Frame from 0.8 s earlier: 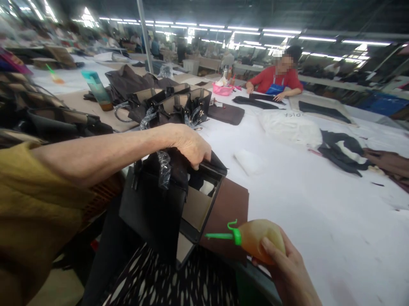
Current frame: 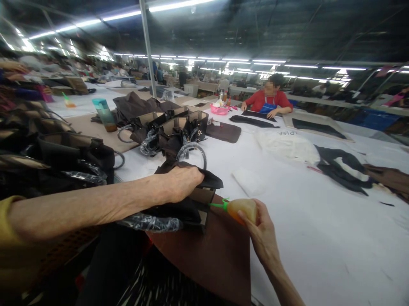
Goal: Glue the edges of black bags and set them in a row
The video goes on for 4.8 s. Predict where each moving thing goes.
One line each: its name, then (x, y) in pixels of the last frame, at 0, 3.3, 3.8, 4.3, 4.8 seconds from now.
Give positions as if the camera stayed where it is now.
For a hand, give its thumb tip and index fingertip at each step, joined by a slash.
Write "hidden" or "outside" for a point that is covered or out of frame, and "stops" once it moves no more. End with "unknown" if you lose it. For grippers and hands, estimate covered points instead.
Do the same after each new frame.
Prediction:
glue squeeze bottle with green nozzle: (241, 210) (241, 236) (242, 248) (245, 268) (249, 283)
black handbag with plastic-wrapped handles: (176, 200) hidden (163, 241) (161, 247) (160, 248)
right hand: (241, 210)/(249, 201) (242, 231)/(244, 225) (243, 242)/(243, 235) (246, 262)/(243, 250) (250, 276)/(244, 267)

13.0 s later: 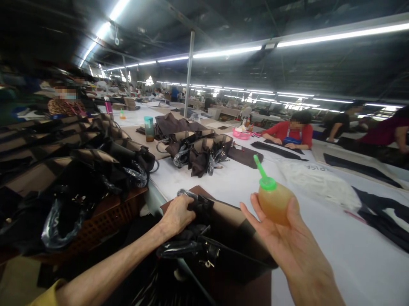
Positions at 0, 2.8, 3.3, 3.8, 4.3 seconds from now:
glue squeeze bottle with green nozzle: (275, 202) hidden (305, 221) (302, 241) (279, 228)
black handbag with plastic-wrapped handles: (220, 242) (200, 204) (203, 228) (184, 236) (176, 237)
left hand: (191, 214)/(195, 215) (205, 198)/(202, 198) (226, 179)/(221, 180) (220, 212)/(213, 208) (215, 212)/(208, 208)

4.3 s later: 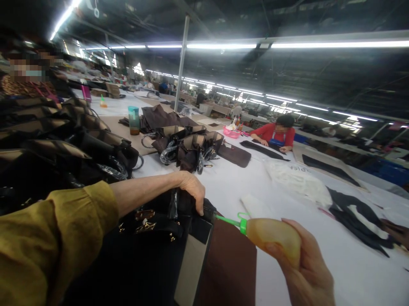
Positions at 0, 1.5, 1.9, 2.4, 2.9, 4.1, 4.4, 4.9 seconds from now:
glue squeeze bottle with green nozzle: (272, 238) (269, 238) (266, 244) (265, 241) (261, 261) (247, 300) (272, 273) (244, 246)
black handbag with plastic-wrapped handles: (157, 251) (157, 254) (157, 257) (159, 257) (161, 253) (166, 246) (181, 215) (188, 202)
left hand: (202, 219)/(195, 213) (204, 217)/(198, 212) (204, 218)/(198, 212) (203, 219)/(198, 213) (203, 218)/(198, 215) (204, 214)/(200, 210) (211, 195)/(209, 190) (213, 207)/(208, 195)
right hand: (272, 237)/(282, 223) (269, 235)/(277, 224) (266, 241)/(273, 228) (264, 239)/(274, 225) (259, 258)/(267, 243) (248, 297)/(254, 272) (273, 271)/(271, 256) (246, 245)/(252, 235)

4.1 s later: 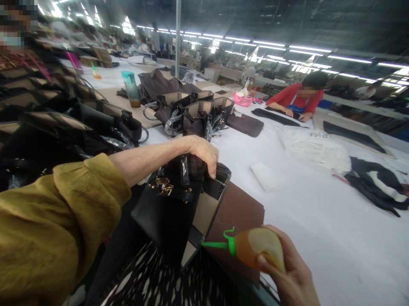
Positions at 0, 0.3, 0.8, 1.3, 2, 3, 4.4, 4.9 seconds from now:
glue squeeze bottle with green nozzle: (257, 250) (284, 231) (255, 208) (248, 206) (245, 207) (246, 207) (243, 215) (245, 218)
black handbag with plastic-wrapped handles: (178, 208) (191, 181) (198, 169) (192, 169) (181, 175) (173, 190) (166, 208) (163, 213)
left hand: (215, 180)/(210, 177) (223, 161)/(220, 157) (224, 173)/(219, 162) (223, 176)/(217, 167) (217, 175)/(208, 168) (207, 191)/(204, 186) (199, 206)/(201, 198) (193, 212)/(201, 200)
right hand: (259, 249)/(264, 229) (286, 229)/(283, 216) (258, 207)/(264, 199) (249, 207)/(254, 198) (246, 206)/(251, 198) (246, 206)/(251, 199) (243, 214)/(248, 206) (245, 215)/(249, 208)

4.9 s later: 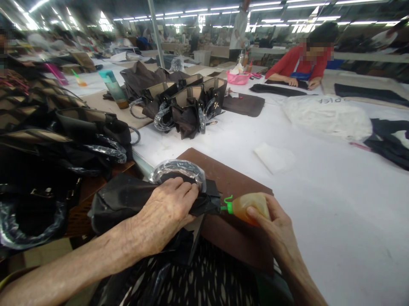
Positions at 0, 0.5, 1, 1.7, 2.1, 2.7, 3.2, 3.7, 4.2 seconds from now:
glue squeeze bottle with green nozzle: (249, 208) (249, 210) (249, 216) (254, 230) (252, 244) (257, 251) (255, 262) (252, 244) (248, 218)
right hand: (249, 206)/(254, 197) (249, 207)/(253, 198) (249, 213)/(252, 203) (253, 226)/(256, 213) (252, 239)/(253, 222) (259, 243)/(255, 231) (257, 253)/(252, 241) (254, 242)/(259, 227) (248, 217)/(255, 206)

